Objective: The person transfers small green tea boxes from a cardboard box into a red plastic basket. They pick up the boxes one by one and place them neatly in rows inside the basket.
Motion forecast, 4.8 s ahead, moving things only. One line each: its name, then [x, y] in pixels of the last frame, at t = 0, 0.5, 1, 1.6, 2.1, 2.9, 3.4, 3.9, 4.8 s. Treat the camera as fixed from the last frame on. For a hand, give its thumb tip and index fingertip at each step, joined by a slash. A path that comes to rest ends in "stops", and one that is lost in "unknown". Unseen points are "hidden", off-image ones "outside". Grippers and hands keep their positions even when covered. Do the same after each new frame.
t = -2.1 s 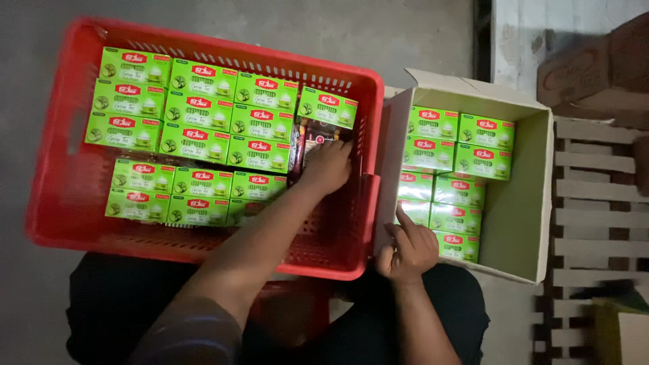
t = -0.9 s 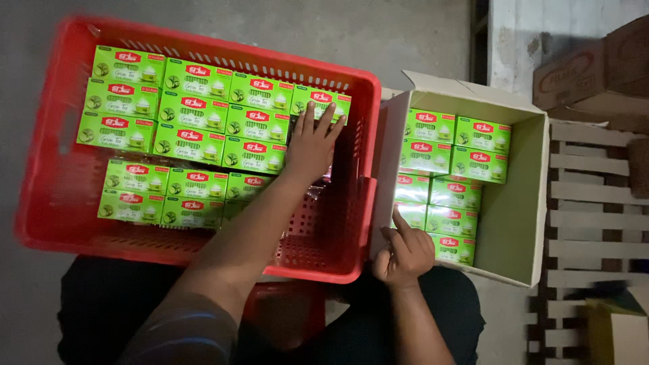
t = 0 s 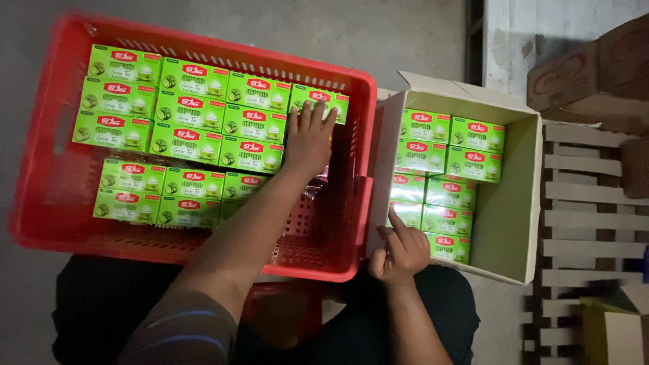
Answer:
small green tea box: [420, 156] [420, 156] [420, 156] [420, 156] [416, 174] [397, 245] [306, 281] [314, 179] [319, 134]
left hand: [328, 145]/[335, 111] [329, 175]/[327, 154] [301, 245]/[297, 240] [295, 242]/[290, 246] [294, 237]/[289, 244] [293, 242]/[292, 235] [300, 304]/[300, 264] [301, 201]/[311, 163] [305, 149]/[310, 119]
right hand: [384, 243]/[377, 233] [382, 241]/[379, 232] [388, 235]/[383, 229] [413, 214]/[428, 177] [416, 189]/[429, 162] [394, 272]/[437, 243] [319, 307]/[323, 267] [378, 232]/[389, 217] [376, 235]/[385, 222]

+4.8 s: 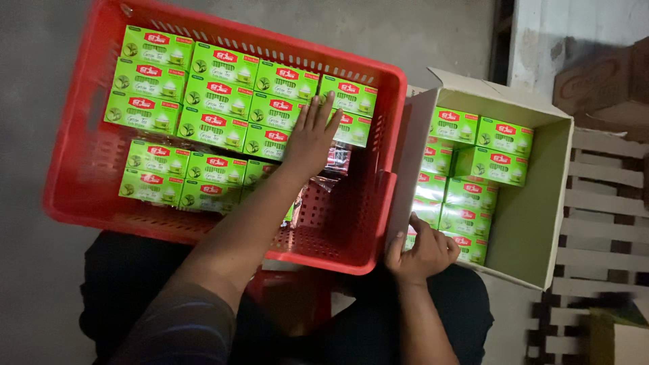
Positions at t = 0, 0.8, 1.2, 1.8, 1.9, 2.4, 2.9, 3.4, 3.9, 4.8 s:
small green tea box: [498, 166] [498, 166] [498, 166] [498, 166] [498, 166] [498, 166] [498, 166] [498, 166] [494, 163] [487, 176]
left hand: [331, 142]/[338, 112] [337, 140]/[332, 106] [337, 137]/[330, 105] [334, 136]/[333, 107] [335, 136]/[333, 107] [340, 137]/[337, 105] [322, 227]/[313, 223] [328, 235]/[320, 235] [326, 232]/[321, 239] [329, 229]/[323, 239]
right hand: [400, 232]/[409, 219] [399, 231]/[408, 219] [400, 231]/[408, 219] [400, 231]/[408, 219] [400, 231]/[408, 218] [399, 230]/[407, 217] [400, 229]/[410, 215] [431, 238]/[428, 226] [497, 182]/[518, 161] [493, 209]/[515, 177]

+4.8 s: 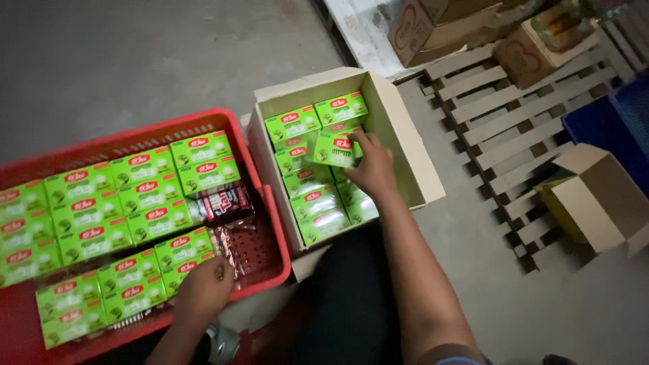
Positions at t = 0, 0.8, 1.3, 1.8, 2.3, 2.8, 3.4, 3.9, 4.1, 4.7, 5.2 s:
small green tea box: [339, 149] [245, 270] [227, 246] [224, 203] [227, 198] [226, 200] [217, 202] [222, 201] stops
left hand: [228, 268]/[230, 279] [233, 315]/[184, 279] [214, 283]/[205, 256] [217, 223]/[211, 199] [219, 218]/[208, 192] [220, 217]/[203, 193] [196, 221]/[173, 201] [202, 220]/[181, 198] [204, 219]/[182, 198] [212, 218]/[194, 194] [214, 215]/[193, 193]
right hand: [349, 172]/[348, 140] [266, 292]/[251, 256] [295, 239]/[293, 218] [309, 223]/[302, 221] stops

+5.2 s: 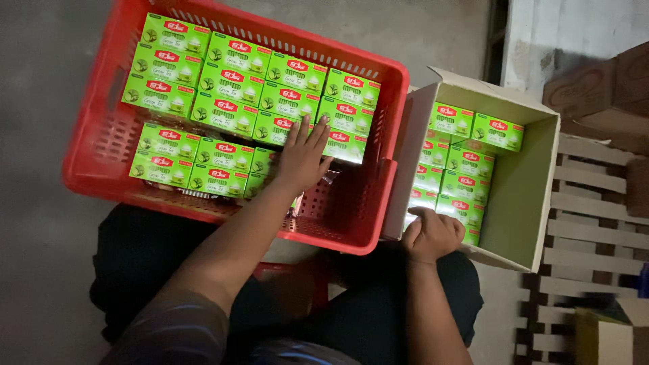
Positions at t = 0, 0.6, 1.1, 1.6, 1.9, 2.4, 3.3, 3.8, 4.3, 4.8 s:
small green tea box: [450, 120] [450, 120] [450, 120] [450, 120] [451, 119] [448, 126] [405, 209] [291, 247] [174, 152] [174, 145]
left hand: [332, 157]/[329, 126] [327, 158]/[324, 138] [306, 213]/[296, 215] [305, 209]/[295, 220] [304, 204]/[295, 219] [295, 205]/[287, 216] [291, 218]/[292, 208] [271, 273]/[274, 229] [146, 179]/[139, 135] [165, 157]/[131, 122]
right hand: [418, 220]/[410, 214] [418, 217]/[414, 214] [419, 216]/[414, 214] [456, 156]/[467, 129] [444, 150]/[472, 113] [464, 154]/[458, 134] [392, 234]/[444, 216] [305, 274]/[301, 240] [392, 230]/[402, 204] [380, 219]/[395, 206]

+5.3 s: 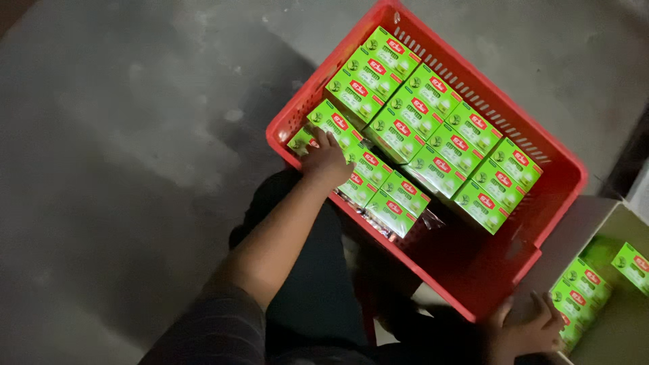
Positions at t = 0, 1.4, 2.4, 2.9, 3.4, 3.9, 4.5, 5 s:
small green tea box: [633, 268] [633, 268] [633, 268] [633, 268] [629, 274] [620, 274] [617, 326] [482, 308]
left hand: [355, 165]/[326, 133] [318, 175]/[327, 132] [441, 258]/[437, 252] [451, 265]/[437, 272] [440, 250]/[428, 260] [449, 257]/[435, 264] [454, 266]/[440, 253] [455, 318]/[479, 286]
right hand: [509, 302]/[533, 295] [507, 301]/[527, 294] [504, 300]/[538, 289] [603, 301]/[633, 299] [612, 286]/outside [610, 299]/outside [610, 352]/outside [469, 332]/[538, 317]

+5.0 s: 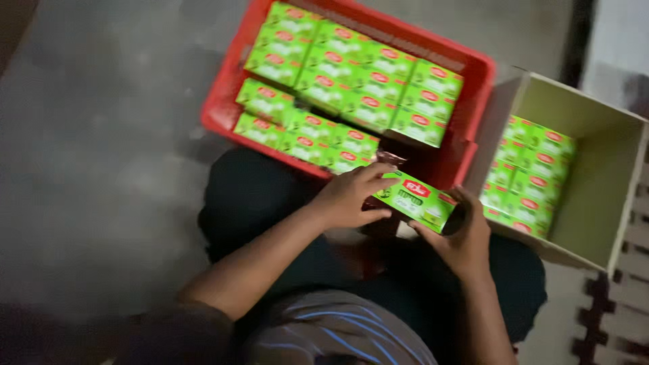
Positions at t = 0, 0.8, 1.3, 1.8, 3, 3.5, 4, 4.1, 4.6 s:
small green tea box: [414, 200] [264, 120] [256, 126] [252, 124] [248, 120] [257, 119] stops
left hand: [389, 213]/[399, 179] [248, 133]/[254, 100] [240, 118]/[244, 108] [282, 138]/[265, 101] [281, 126]/[270, 108] [321, 136]/[320, 132] [390, 185]/[380, 180] [397, 185]/[386, 183] [374, 171]/[365, 172]
right hand: [413, 225]/[459, 189] [475, 209]/[506, 189] [468, 202]/[495, 184] [464, 198]/[492, 181] [469, 200]/[493, 182] [464, 199]/[489, 181] [470, 201]/[493, 186] [481, 202]/[494, 187] [504, 187]/[505, 167]

